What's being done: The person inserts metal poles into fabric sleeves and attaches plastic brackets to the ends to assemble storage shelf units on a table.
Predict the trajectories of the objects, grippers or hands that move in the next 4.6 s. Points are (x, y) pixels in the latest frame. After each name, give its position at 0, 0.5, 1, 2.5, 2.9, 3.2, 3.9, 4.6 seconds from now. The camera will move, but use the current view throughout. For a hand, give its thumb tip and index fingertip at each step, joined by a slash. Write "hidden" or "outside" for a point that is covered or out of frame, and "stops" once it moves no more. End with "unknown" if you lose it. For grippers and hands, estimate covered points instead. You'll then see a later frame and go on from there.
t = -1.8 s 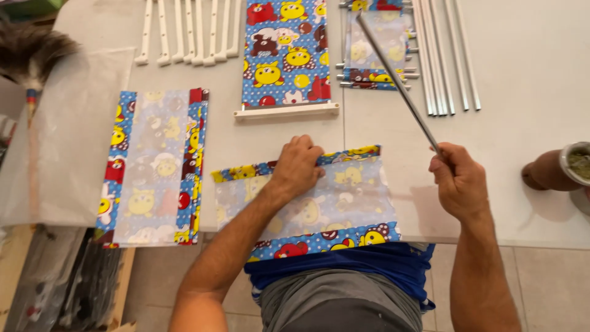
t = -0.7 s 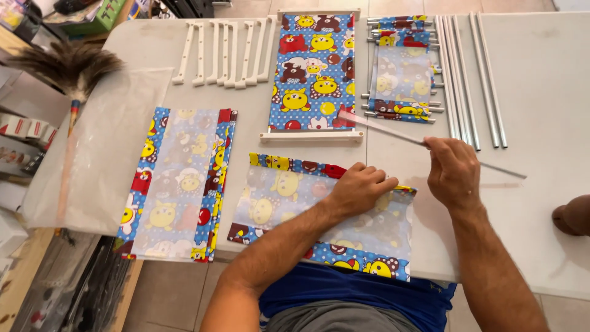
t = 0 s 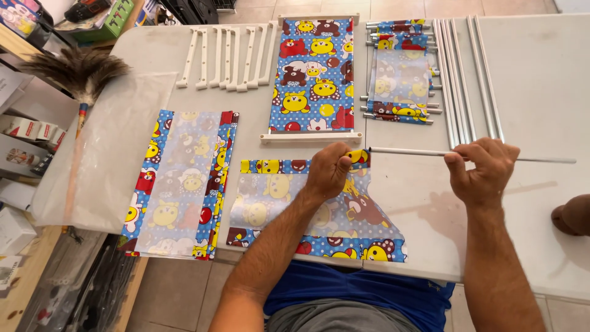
blue cartoon-print fabric sleeve: (313, 208) (312, 208) (310, 209) (303, 194) (307, 190) (313, 190) (305, 202) (318, 191)
long metal pole: (472, 155) (473, 159) (476, 158) (369, 154) (320, 157) (308, 162) (311, 161) (323, 148)
left hand: (349, 160)/(350, 162) (349, 164)/(348, 162) (349, 164)/(348, 164) (375, 153)/(373, 157) (388, 154)/(384, 157) (394, 154)/(393, 154) (381, 162)/(384, 165) (364, 233)/(365, 217)
right hand: (448, 155)/(455, 157) (446, 157)/(458, 162) (446, 159)/(464, 162) (439, 140)/(446, 142) (407, 150)/(409, 144) (400, 167)/(394, 141) (451, 145)/(456, 138) (445, 138)/(460, 144)

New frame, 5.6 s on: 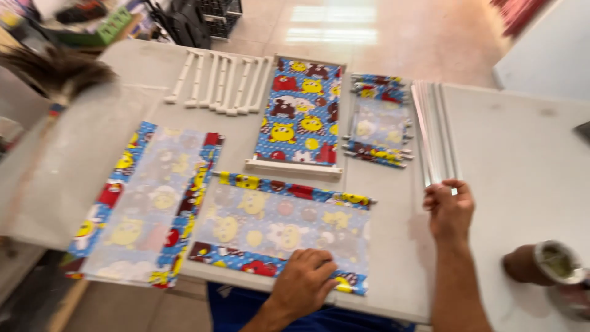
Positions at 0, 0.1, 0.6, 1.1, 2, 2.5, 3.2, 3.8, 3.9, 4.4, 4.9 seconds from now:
blue cartoon-print fabric sleeve: (286, 231) (286, 231) (286, 231) (286, 231) (286, 231) (280, 217) (281, 217) (294, 224) (299, 220) (305, 215) (306, 215)
long metal pole: (421, 138) (426, 130) (434, 118) (310, 166) (423, 258) (453, 280) (467, 294) (446, 293) (433, 292) (364, 267) (330, 255)
left hand: (336, 284)/(333, 271) (338, 283)/(335, 270) (337, 282)/(336, 268) (336, 285)/(335, 269) (342, 282)/(344, 279) (327, 251)/(331, 253) (340, 268)/(338, 266) (362, 276)/(359, 278) (367, 274)/(363, 277) (369, 269)/(367, 271) (370, 264)/(368, 268)
right hand: (434, 186)/(444, 184) (437, 185)/(449, 180) (427, 183)/(410, 189) (386, 211)/(388, 214) (429, 261)/(431, 255) (450, 284)/(446, 276) (457, 296)/(453, 289) (403, 290)/(399, 280) (391, 292)/(388, 277) (409, 272)/(414, 266) (405, 257)/(398, 249)

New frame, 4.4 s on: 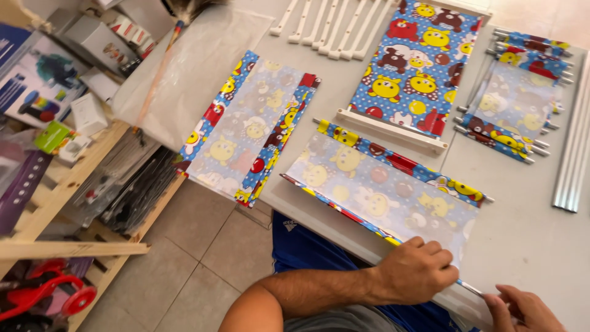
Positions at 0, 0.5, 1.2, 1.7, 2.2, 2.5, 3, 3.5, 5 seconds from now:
blue cartoon-print fabric sleeve: (385, 192) (386, 191) (389, 188) (397, 200) (424, 212) (405, 201) (386, 184) stops
long metal pole: (403, 161) (403, 161) (403, 161) (415, 188) (405, 262) (389, 242) (360, 236) stops
long metal pole: (433, 265) (399, 240) (378, 224) (403, 223) (449, 161) (425, 161) (412, 146) stops
white plastic bracket: (287, 13) (287, 13) (287, 13) (287, 13) (287, 13) (287, 13) (287, 13) outside outside
left hand: (444, 272)/(442, 274) (446, 266)/(441, 270) (450, 265)/(450, 264) (354, 243)/(337, 239) (319, 185)/(320, 179) (315, 181)/(305, 171) (280, 29)/(280, 30) (284, 14)/(275, 8) (497, 215)/(506, 196)
right hand: (490, 291)/(499, 288) (497, 277)/(487, 263) (447, 282)/(466, 244) (528, 305)/(518, 280) (574, 229)/(566, 219) (517, 201)/(518, 194) (505, 180)/(521, 171) (502, 175)/(512, 172) outside

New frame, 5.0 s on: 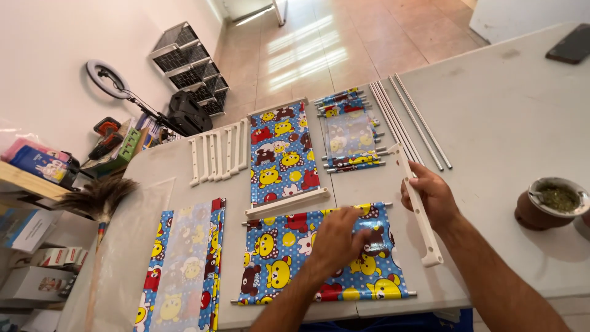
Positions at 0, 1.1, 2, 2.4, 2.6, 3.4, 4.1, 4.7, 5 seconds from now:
blue cartoon-print fabric sleeve: (318, 255) (320, 263) (323, 261) (325, 262) (326, 262) (327, 262) (325, 272) (316, 265) (318, 264)
long metal pole: (324, 297) (324, 297) (324, 297) (324, 297) (324, 297) (324, 297) (324, 297) (326, 312) (326, 312)
long metal pole: (317, 213) (314, 220) (315, 217) (310, 221) (311, 220) (312, 222) (302, 228) stops
white plastic bracket: (415, 205) (436, 231) (423, 239) (422, 240) (421, 240) (420, 243) (403, 237) stops
left hand: (369, 233)/(366, 217) (380, 201)/(376, 206) (379, 196)/(377, 201) (382, 200)/(380, 202) (382, 201)/(381, 202) (377, 202)/(381, 205) (373, 204)/(373, 195) (414, 290)/(418, 284) (414, 283)/(415, 283)
right hand: (410, 182)/(400, 163) (414, 195)/(405, 175) (406, 200)/(397, 182) (405, 195)/(398, 181) (405, 195)/(398, 182) (401, 195)/(394, 182) (403, 240)/(411, 216) (433, 293)/(431, 257) (433, 294)/(437, 268)

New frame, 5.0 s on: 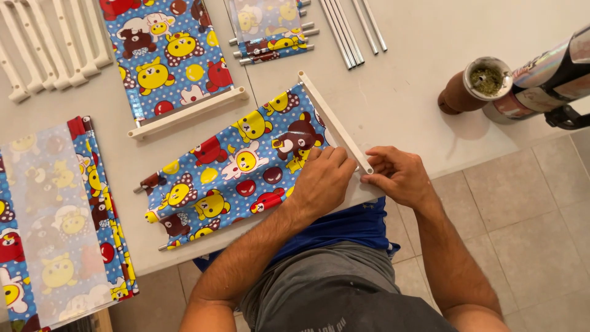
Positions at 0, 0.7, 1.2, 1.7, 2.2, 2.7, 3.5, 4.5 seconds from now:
long metal pole: (260, 210) (263, 211) (265, 206) (264, 205) (263, 201) (264, 202) (258, 197) (257, 200)
long metal pole: (221, 135) (214, 149) (212, 141) (212, 133) (217, 124) (229, 115) (222, 117) (210, 154)
white plastic bracket: (336, 123) (330, 124) (332, 123) (333, 124) (334, 123) (343, 120) (337, 118) (324, 119)
left hand: (345, 171)/(346, 171) (354, 170)/(353, 171) (348, 166)/(347, 172) (351, 169)/(346, 177) (351, 168)/(347, 177) (334, 175)/(325, 173) (331, 175)/(327, 172) (326, 173)/(326, 169)
right hand: (362, 177)/(367, 153) (360, 175)/(364, 156) (363, 176)/(364, 161) (359, 176)/(362, 163) (359, 176)/(362, 164) (361, 175)/(363, 150) (361, 175)/(366, 153) (356, 164)/(362, 157)

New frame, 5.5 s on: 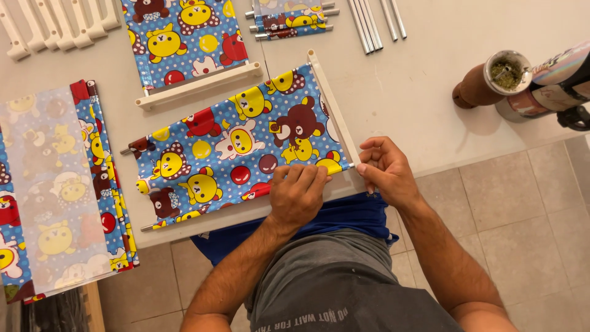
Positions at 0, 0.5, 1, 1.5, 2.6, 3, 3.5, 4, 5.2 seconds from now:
blue cartoon-print fabric sleeve: (240, 149) (239, 156) (241, 155) (240, 163) (251, 155) (233, 145) (190, 68) (261, 47) (261, 155)
long metal pole: (249, 196) (251, 200) (250, 198) (244, 205) (253, 205) (227, 203) (149, 132) (167, 78) (253, 101)
long metal pole: (217, 108) (212, 117) (213, 116) (210, 123) (232, 110) (225, 85) (306, 8) (362, 4) (282, 194)
white plastic bracket: (334, 109) (330, 112) (333, 114) (334, 121) (347, 132) (346, 131) (300, 124) (269, 149) (164, 208)
left hand: (329, 175)/(324, 170) (329, 174)/(326, 169) (330, 172)/(327, 168) (331, 180)/(331, 175) (326, 217)/(329, 207) (239, 196)/(237, 180) (192, 150)/(177, 127) (202, 123)/(202, 106) (192, 94)/(190, 96)
right hand: (360, 166)/(364, 148) (360, 158)/(374, 152) (361, 162)/(361, 146) (357, 172)/(363, 167) (354, 176)/(352, 152) (343, 189)/(338, 168) (358, 150)/(361, 141) (343, 63)/(363, 23) (369, 126)/(370, 121)

